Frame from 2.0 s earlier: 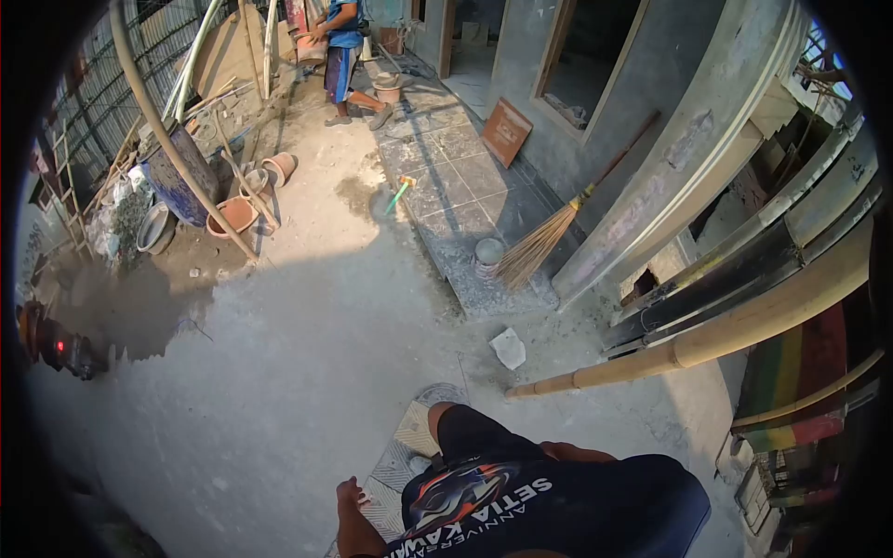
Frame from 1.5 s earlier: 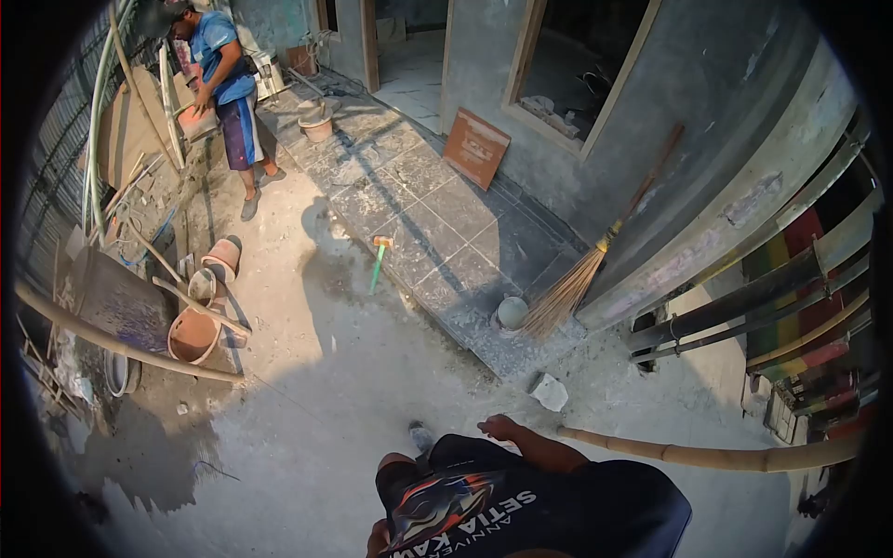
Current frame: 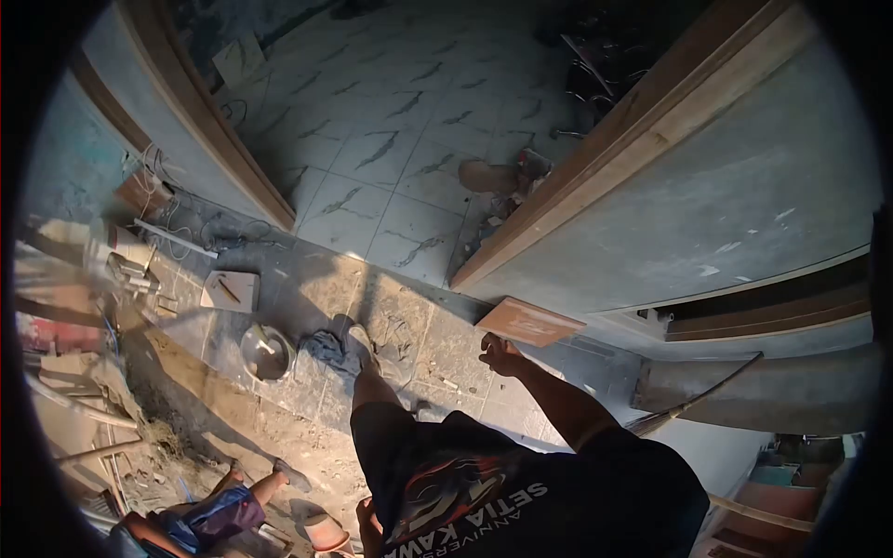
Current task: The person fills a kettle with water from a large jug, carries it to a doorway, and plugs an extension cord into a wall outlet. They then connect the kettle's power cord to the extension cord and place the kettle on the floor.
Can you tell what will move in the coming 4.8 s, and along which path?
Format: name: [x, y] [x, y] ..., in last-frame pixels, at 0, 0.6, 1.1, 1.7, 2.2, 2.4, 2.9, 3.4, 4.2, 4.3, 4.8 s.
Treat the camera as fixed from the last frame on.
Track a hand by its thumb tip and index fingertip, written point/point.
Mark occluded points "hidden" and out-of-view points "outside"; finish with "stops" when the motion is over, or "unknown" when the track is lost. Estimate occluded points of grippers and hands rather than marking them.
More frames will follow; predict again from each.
left hand: [375, 492]/[377, 493] [279, 106]/[278, 108] [358, 84]/[357, 90] outside outside outside outside outside outside outside outside
right hand: [482, 361]/[488, 353] [454, 263]/[458, 269] [506, 59]/[508, 64] [494, 47]/[495, 51] outside outside outside outside outside outside outside

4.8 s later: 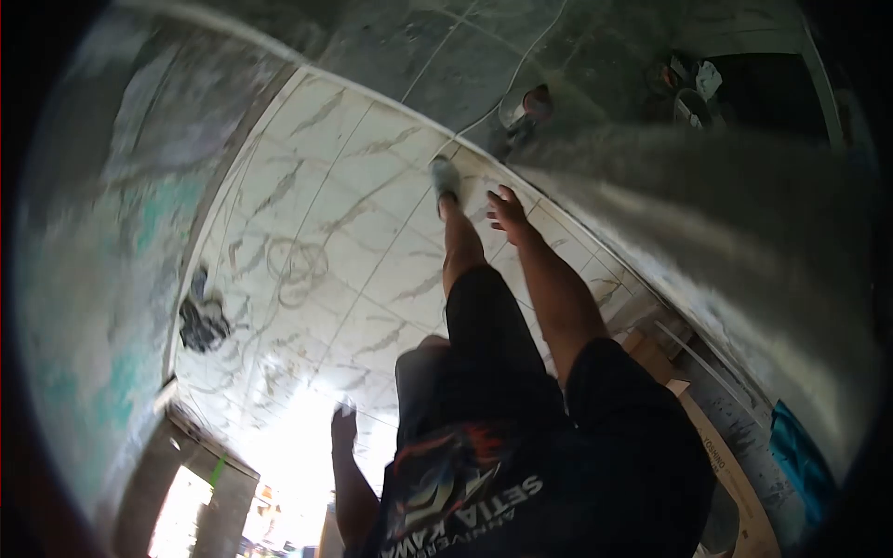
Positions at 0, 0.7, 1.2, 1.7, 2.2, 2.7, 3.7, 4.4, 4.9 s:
steel electric kettle with black lid: [522, 112] [508, 89] [317, 145] [198, 426] [369, 508] [440, 555] outside outside outside
left hand: [355, 410]/[349, 404] [271, 286]/[276, 285] [236, 256]/[236, 235] [223, 407]/[221, 404] [353, 511]/[350, 498] [425, 547]/[423, 547] [419, 545]/[424, 540] [433, 557]/outside [421, 550]/[437, 550]
right hand: [489, 194]/[499, 189] [501, 117]/[507, 124] [365, 168]/[381, 153] [237, 368]/[226, 359] [355, 467]/[347, 465] [412, 501]/[411, 502] [416, 542]/[421, 542] [456, 553]/[466, 543] [452, 550]/[455, 541]

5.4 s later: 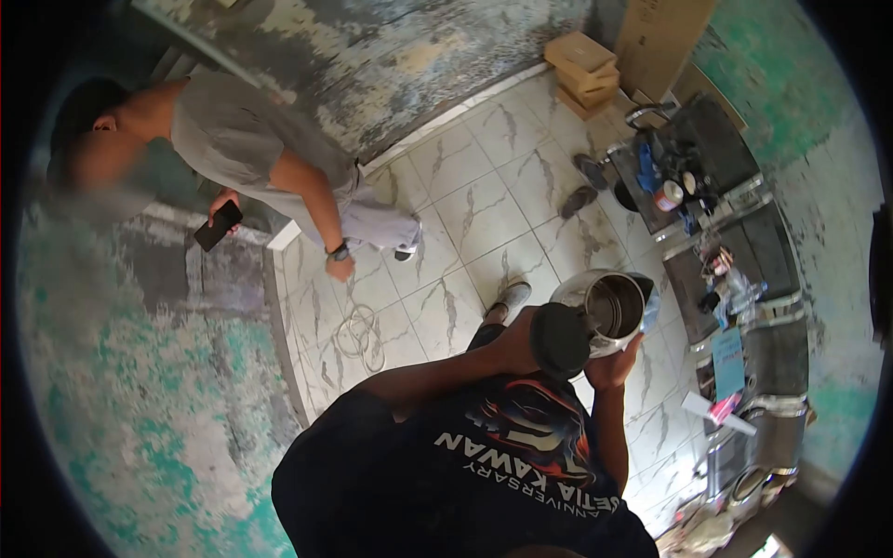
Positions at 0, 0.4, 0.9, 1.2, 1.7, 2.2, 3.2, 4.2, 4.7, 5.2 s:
steel electric kettle with black lid: [594, 314] [579, 332] [596, 340] [610, 363] [650, 406] [639, 413] [568, 320] [532, 282] stops
large blue water jug: [647, 301] [647, 301] [647, 301] [647, 301] [647, 301] [647, 301] [647, 301] [647, 301] [627, 303] [615, 299]
clear plastic jug cover: [649, 305] [649, 305] [649, 305] [649, 305] [649, 305] [649, 305] [649, 305] [657, 329] [627, 326] [612, 324]
left hand: [570, 360]/[576, 333] [563, 377]/[562, 353] [574, 373]/[586, 351] [582, 366]/[577, 367] [623, 397]/[615, 398] [627, 402]/[622, 399] [540, 319]/[543, 316] [519, 280]/[524, 275] [515, 274]/[520, 269] [515, 271]/[520, 265]
right hand: [644, 330]/[613, 302] [625, 341]/[588, 328] [601, 372]/[593, 366] [634, 384]/[612, 370] [659, 436]/[640, 398] [594, 399]/[583, 392] [509, 392]/[502, 394] [659, 328]/[669, 329] [637, 308]/[650, 304] [610, 301]/[624, 291]

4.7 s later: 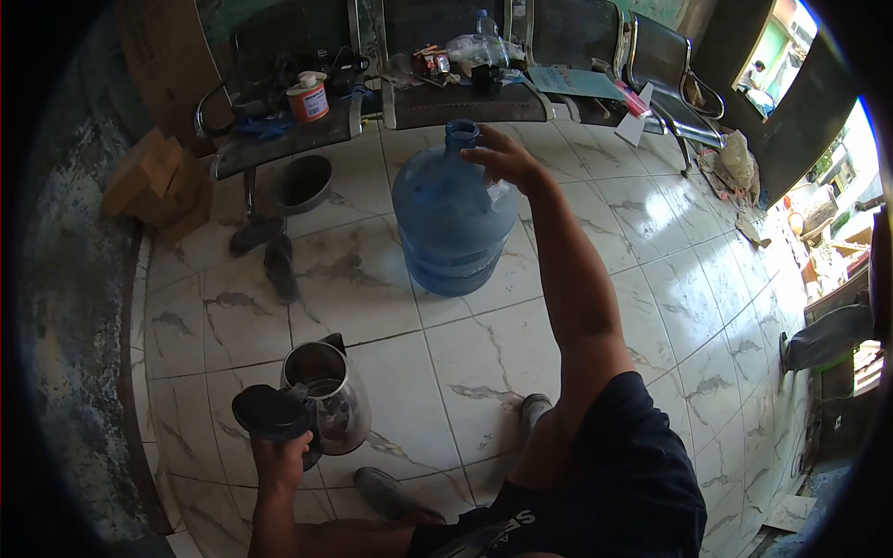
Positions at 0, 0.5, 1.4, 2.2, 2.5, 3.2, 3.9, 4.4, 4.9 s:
steel electric kettle with black lid: [324, 400] [323, 391] [306, 393] [280, 426] [275, 431] [272, 433] [268, 432] [291, 408] [314, 404]
large blue water jug: [453, 213] [438, 230] [386, 288] [370, 306] [367, 308] [368, 313] [371, 313] [383, 300] [416, 274]
clear plastic jug cover: [498, 193] [488, 216] [353, 315] [326, 375] [318, 384] hidden hidden hidden hidden
left hand: [303, 431]/[296, 415] [297, 427]/[288, 411] [307, 431]/[286, 419] [292, 445]/[279, 450] [290, 447]/[281, 453] [286, 442]/[281, 450] [286, 448]/[280, 447] [316, 437]/[295, 431] [345, 473]/[329, 447]
right hand: [464, 152]/[462, 132] [428, 204]/[414, 165] [319, 349]/[297, 324] [300, 391]/[291, 379] [297, 398]/[293, 387] [295, 405]/[291, 397] [292, 404]/[290, 398] [298, 386]/[296, 381] [349, 320]/[339, 279]

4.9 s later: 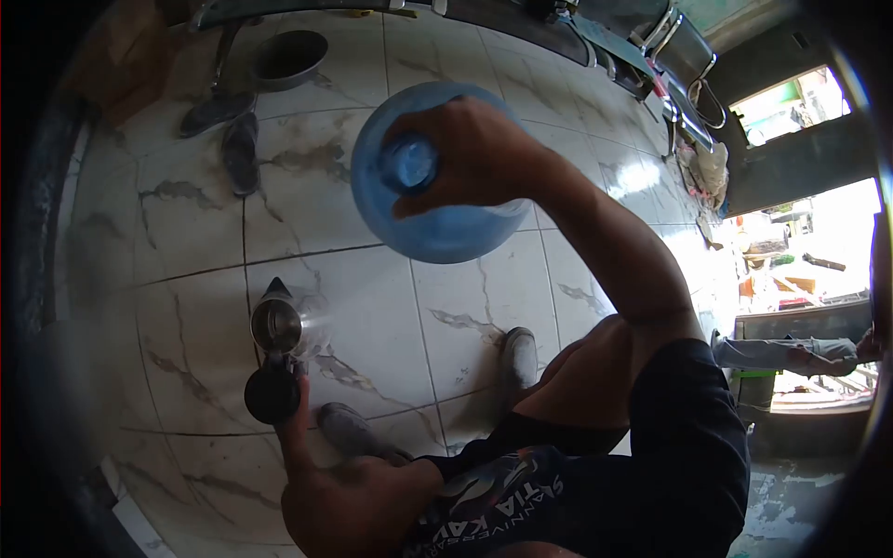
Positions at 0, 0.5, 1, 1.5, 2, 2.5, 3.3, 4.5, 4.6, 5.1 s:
large blue water jug: [441, 174] [536, 186] [557, 219] [451, 237] [409, 248] [417, 267] [430, 267] stops
clear plastic jug cover: hidden hidden hidden [552, 210] [543, 205] [565, 216] [593, 228] [616, 233] stops
left hand: [332, 423]/[310, 388] [529, 256]/[474, 119] [575, 267]/[466, 167] [381, 302]/[359, 256] [344, 304]/[323, 288] [325, 311]/[317, 300] [317, 301]/[318, 284] [302, 308]/[307, 285] stops
right hand: [409, 209]/[399, 150] [496, 198]/[493, 135] [533, 247]/[497, 185] [522, 176]/[520, 195] [508, 171]/[507, 185] [515, 178]/[525, 193] [541, 177]/[550, 186] [560, 179]/[569, 187] stops

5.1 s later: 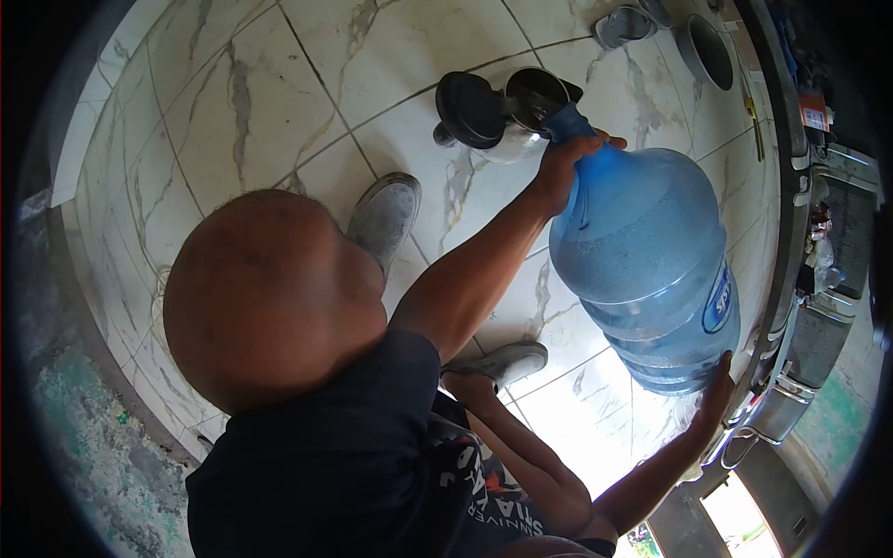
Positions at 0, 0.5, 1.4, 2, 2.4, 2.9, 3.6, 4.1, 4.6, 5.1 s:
large blue water jug: [643, 261] [645, 260] [644, 261] [647, 262] [639, 260] [624, 253] [635, 238] [641, 256] [636, 262] [638, 265]
clear plastic jug cover: [688, 410] [689, 413] [689, 415] [692, 416] [686, 405] [667, 383] [676, 363] [685, 391] [685, 405] [688, 412]
left hand: [594, 142]/[608, 139] [594, 143]/[608, 138] [594, 144]/[607, 139] [594, 144]/[606, 138] [596, 145]/[606, 140] [604, 151]/[607, 147] [625, 161]/[619, 145] [611, 160]/[613, 147] [598, 157]/[602, 147] [597, 150]/[604, 144]
right hand: [730, 352]/[713, 356] [732, 354]/[716, 357] [731, 356]/[717, 359] [734, 358]/[719, 360] [726, 349]/[707, 356] [700, 329]/[683, 334] [704, 312]/[690, 314] [721, 332]/[705, 338] [724, 343]/[708, 350] [728, 351]/[712, 353]

